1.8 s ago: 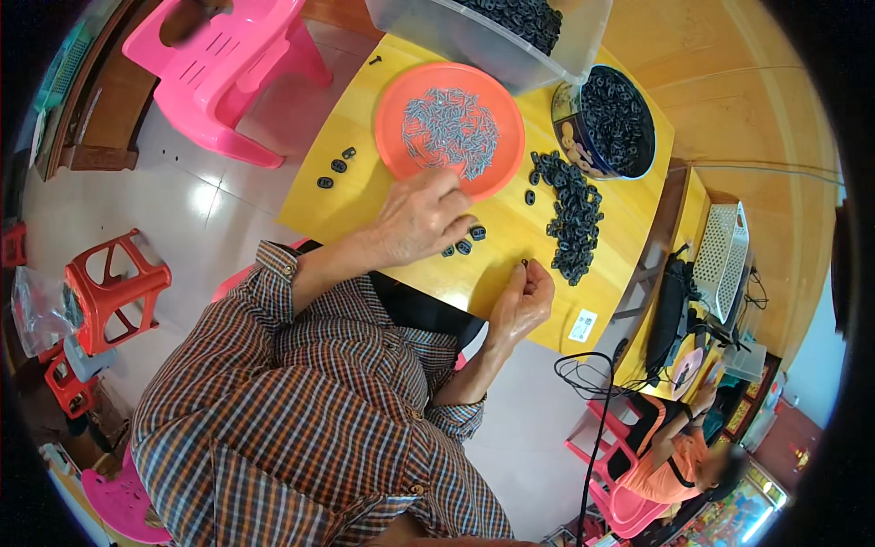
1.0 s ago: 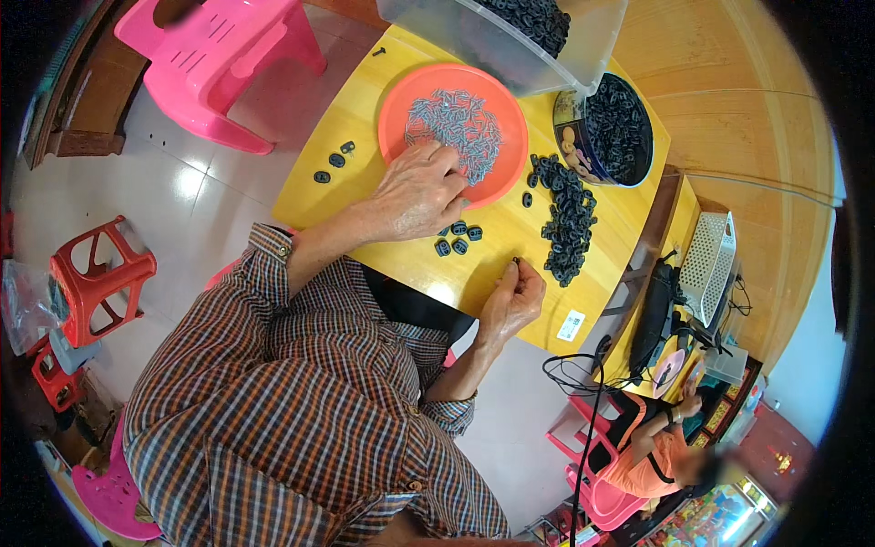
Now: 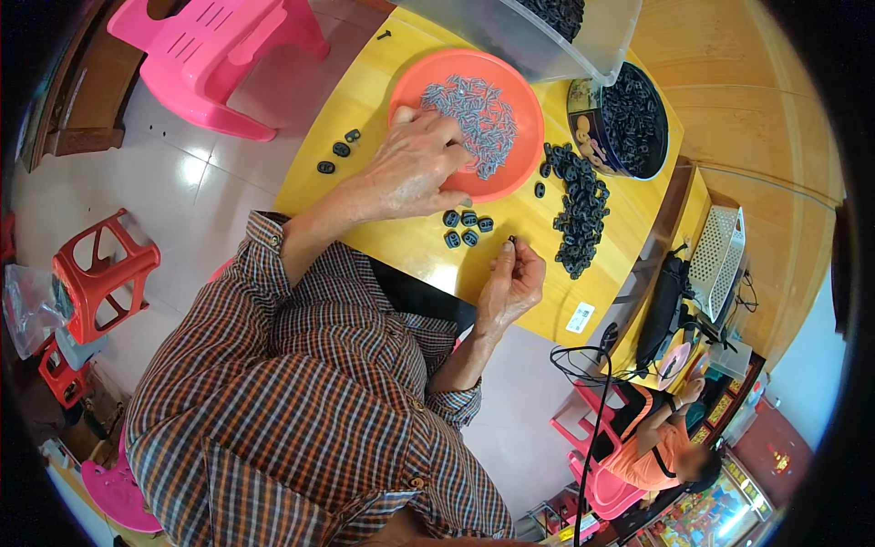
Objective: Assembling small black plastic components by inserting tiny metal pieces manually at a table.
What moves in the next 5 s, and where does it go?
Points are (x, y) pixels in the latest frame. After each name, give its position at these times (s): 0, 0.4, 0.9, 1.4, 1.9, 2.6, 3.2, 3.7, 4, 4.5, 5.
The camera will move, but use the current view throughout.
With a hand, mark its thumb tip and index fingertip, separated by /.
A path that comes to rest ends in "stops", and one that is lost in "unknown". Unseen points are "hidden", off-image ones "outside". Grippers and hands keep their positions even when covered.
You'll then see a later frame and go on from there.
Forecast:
small black plastic plunger insert: (513, 239) (510, 238) (508, 238) (508, 237) (508, 235) (507, 236) (507, 236) (507, 235) (506, 236) (511, 243) (521, 255)
left hand: (462, 199)/(464, 169) (465, 202)/(467, 166) (461, 202)/(468, 174) (459, 201)/(463, 177) (466, 205)/(468, 185) (481, 206)/(469, 181) (482, 204)/(475, 181) (482, 206)/(482, 186) (483, 203)/(485, 193) (485, 196)/(492, 193) (503, 241)/(507, 239)

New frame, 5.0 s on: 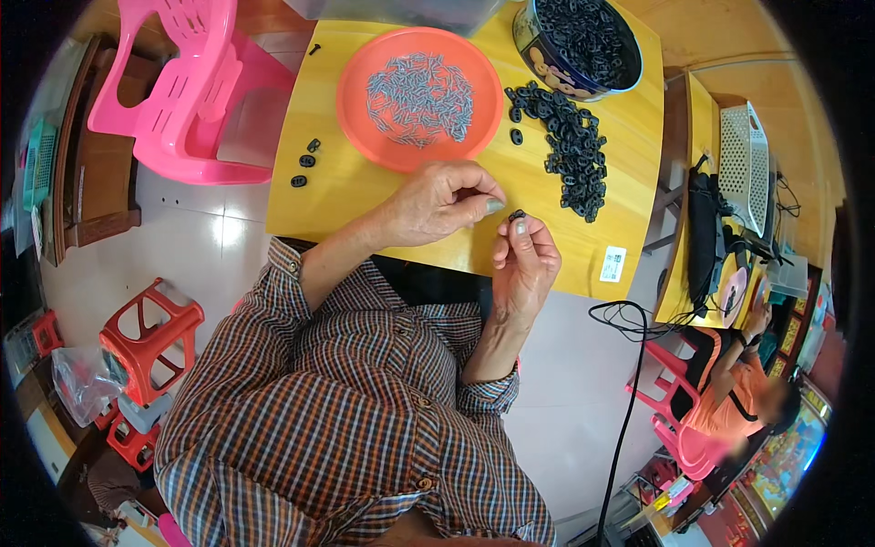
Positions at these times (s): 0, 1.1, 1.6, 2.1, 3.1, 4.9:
small black plastic plunger insert: (517, 215) (517, 216) (513, 215) (514, 218) (508, 218) (538, 216)
left hand: (488, 204)/(494, 201) (494, 208)/(497, 210) (494, 208)/(497, 208) (494, 212)/(501, 212) (493, 210)/(496, 210) (486, 153)/(502, 140)
right hand: (524, 223)/(517, 219) (520, 224)/(516, 221) (515, 224)/(511, 222) (520, 227)/(513, 223) (509, 227)/(508, 233) (542, 225)/(535, 227)

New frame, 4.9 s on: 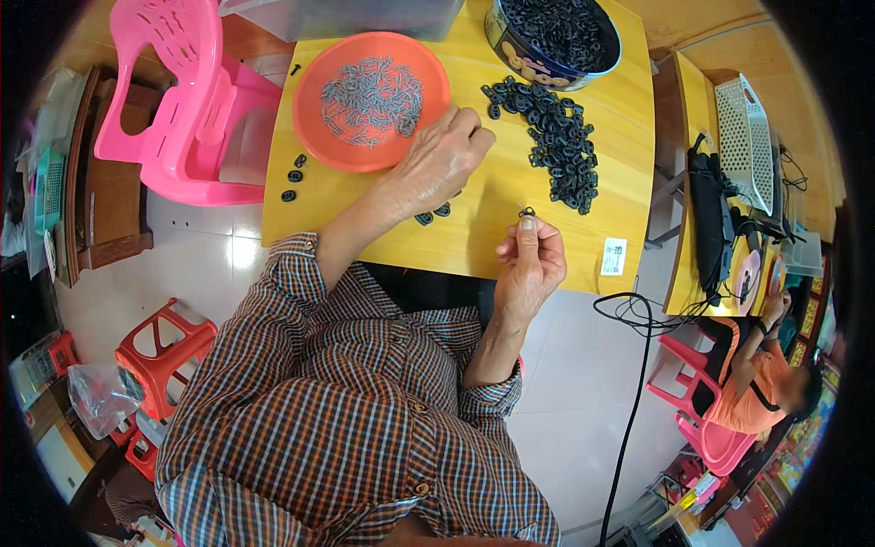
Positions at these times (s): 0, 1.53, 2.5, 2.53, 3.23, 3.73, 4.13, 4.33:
small black plastic plunger insert: (526, 212) (522, 215) (512, 214) (512, 214) (510, 213) (507, 213) (500, 219) (499, 222)
black oval plastic housing: hidden (499, 191) (499, 203) (499, 203) (502, 206) (501, 209) (494, 213) (494, 217)
left hand: (469, 154)/(483, 139) (493, 193)/(504, 187) (490, 210)/(508, 194) (491, 210)/(509, 194) (486, 212)/(511, 197) (485, 213)/(507, 205) (480, 219)/(502, 207) (478, 222)/(500, 209)
right hand: (531, 221)/(524, 224) (527, 225)/(522, 226) (519, 222)/(514, 223) (518, 222)/(513, 223) (516, 220)/(509, 225) (514, 220)/(505, 225) (509, 224)/(502, 227) (505, 228)/(499, 231)

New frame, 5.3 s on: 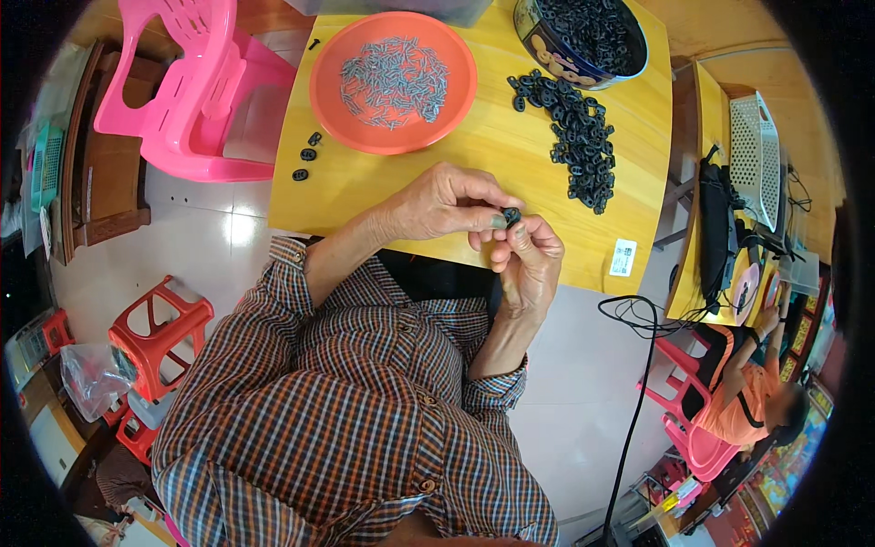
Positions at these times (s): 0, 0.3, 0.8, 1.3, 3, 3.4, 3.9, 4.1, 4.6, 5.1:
black oval plastic housing: (510, 215) (491, 199) (474, 165) stops
small black plastic plunger insert: hidden hidden hidden hidden (524, 164) (526, 162) (520, 167) (516, 175) (499, 197) (495, 199)
left hand: (496, 221)/(518, 209) (485, 209)/(496, 195) (470, 194)/(465, 185) (426, 154)/(409, 124) (442, 162)/(449, 151) (463, 186)/(471, 181) (464, 181)/(477, 174) (465, 182)/(479, 174) (472, 189)/(484, 177) (473, 189)/(485, 179)
right hand: (520, 225)/(511, 228) (514, 213)/(507, 214) (506, 205)/(504, 210) (506, 204)/(504, 208) (541, 194)/(544, 191) (528, 173)/(536, 166) (521, 175)/(530, 172) (520, 180)/(524, 178) (505, 203)/(504, 196) (501, 205)/(502, 195)

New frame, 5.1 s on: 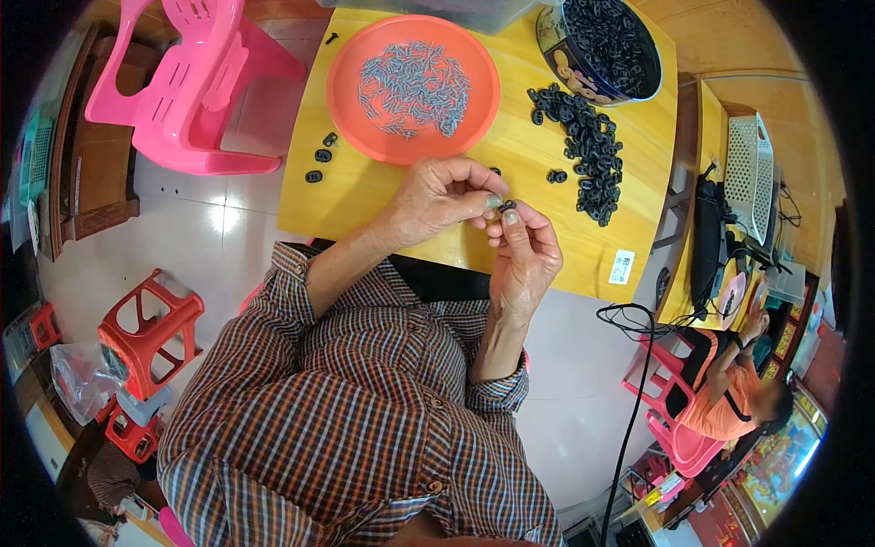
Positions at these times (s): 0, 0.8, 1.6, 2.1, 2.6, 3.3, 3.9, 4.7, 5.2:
small black plastic plunger insert: (507, 206) (511, 208) (513, 209) (512, 209) (519, 217) (530, 226) stops
tiny metal spring: (500, 202) (503, 207) (505, 208) (506, 208) (515, 214) (526, 223) stops
left hand: (489, 198)/(501, 188) (490, 203)/(502, 194) (493, 202)/(503, 195) (493, 202)/(504, 194) (502, 210)/(515, 202) (515, 218)/(525, 211) stops
right hand: (514, 213)/(515, 204) (515, 217)/(519, 211) (516, 220)/(522, 214) (516, 220)/(522, 215) (523, 229)/(528, 223) (533, 237)/(541, 231) stops

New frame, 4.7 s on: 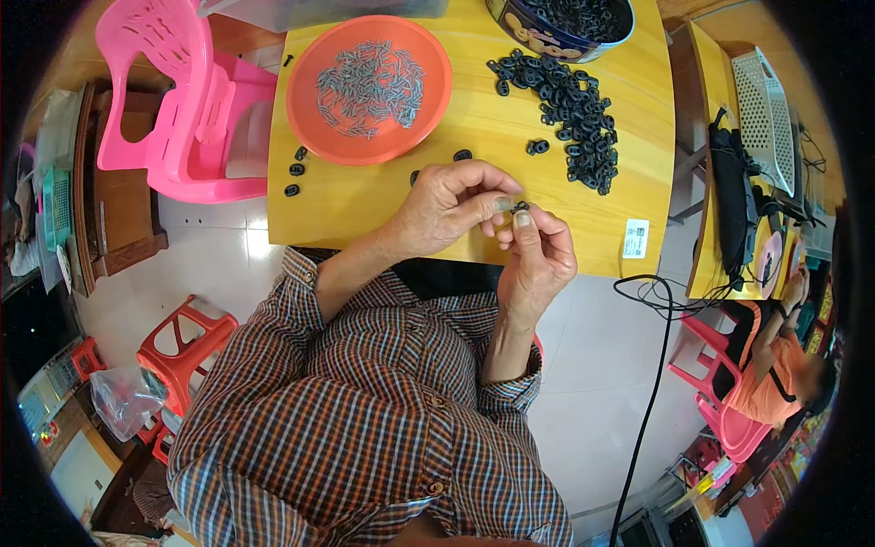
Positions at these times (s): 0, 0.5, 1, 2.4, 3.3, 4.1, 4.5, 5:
small black plastic plunger insert: (521, 206) (518, 204) (517, 206) (522, 203) (543, 201) (537, 202) stops
black oval plastic housing: (539, 146) (539, 146) (539, 146) (539, 146) hidden (522, 178) (523, 182) (524, 186)
left hand: (503, 199)/(513, 193) (503, 199)/(509, 196) (504, 202)/(508, 203) (508, 193)/(513, 195) (519, 162)/(525, 152) (515, 186)/(527, 166) (515, 192)/(532, 173) (517, 195)/(527, 176)
right hand: (526, 218)/(532, 211) (522, 216)/(530, 209) (518, 219)/(525, 211) (530, 211)/(522, 215) (549, 209)/(541, 212) (544, 210)/(538, 209) stops

